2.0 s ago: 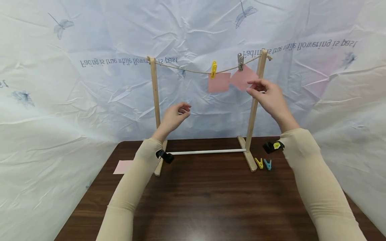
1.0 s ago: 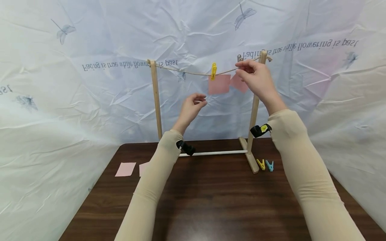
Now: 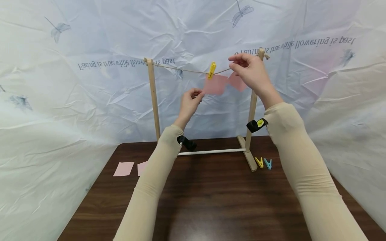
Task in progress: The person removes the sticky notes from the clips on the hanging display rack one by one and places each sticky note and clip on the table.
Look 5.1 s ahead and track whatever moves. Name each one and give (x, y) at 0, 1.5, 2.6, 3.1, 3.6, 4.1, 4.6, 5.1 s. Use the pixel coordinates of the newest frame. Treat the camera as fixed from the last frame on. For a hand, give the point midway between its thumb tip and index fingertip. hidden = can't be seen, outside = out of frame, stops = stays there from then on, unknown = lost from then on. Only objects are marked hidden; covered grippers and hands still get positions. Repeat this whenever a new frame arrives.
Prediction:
pink sticky note: (215, 85) (210, 86) (211, 86) (211, 87) (210, 89) (208, 90) (207, 92) (196, 95)
yellow clothespin: (212, 70) (212, 71) (211, 70) (212, 72) (211, 70) (214, 66) (211, 67) (220, 75)
left hand: (205, 92) (199, 88) (200, 88) (200, 89) (200, 91) (197, 92) (196, 93) (185, 96)
right hand: (231, 60) (219, 64) (216, 64) (217, 65) (217, 63) (220, 57) (219, 57) (227, 64)

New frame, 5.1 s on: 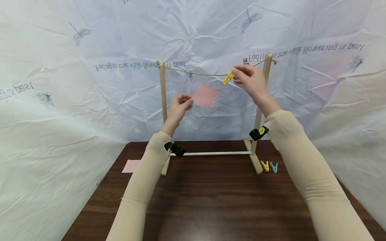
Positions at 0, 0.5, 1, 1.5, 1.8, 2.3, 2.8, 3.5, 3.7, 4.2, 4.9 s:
pink sticky note: (205, 96) (177, 97) (156, 117) (153, 141) (146, 148) (147, 166) (149, 180) (147, 191) stops
yellow clothespin: (229, 78) (255, 81) (271, 97) (276, 121) (280, 132) (285, 148) (281, 156) (277, 160) stops
left hand: (194, 97) (165, 101) (142, 123) (140, 146) (135, 157) (136, 173) (138, 187) (133, 201) (132, 202) stops
right hand: (235, 67) (262, 71) (278, 88) (283, 113) (287, 125) (293, 143) (289, 151) (279, 157) stops

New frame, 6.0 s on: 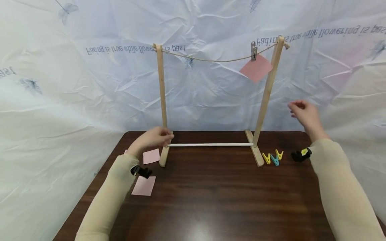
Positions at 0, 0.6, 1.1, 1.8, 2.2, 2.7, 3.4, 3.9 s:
pink sticky note: (256, 69) (256, 69) (256, 69) (256, 69) (255, 71) (250, 73) stops
left hand: (174, 139) (206, 93) (217, 87) (245, 71) (247, 74) (241, 73) stops
right hand: (292, 103) (300, 41) (297, 29) (282, 26) (277, 27) (267, 34) (262, 39) (262, 42)

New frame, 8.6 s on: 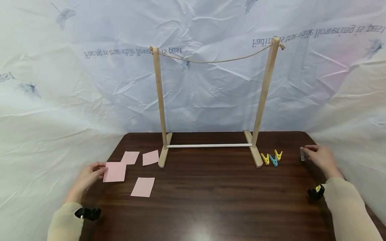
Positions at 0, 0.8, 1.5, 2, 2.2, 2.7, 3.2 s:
pink sticky note: (115, 171) (114, 180) stops
left hand: (105, 168) (104, 177) stops
right hand: (308, 148) (302, 152) stops

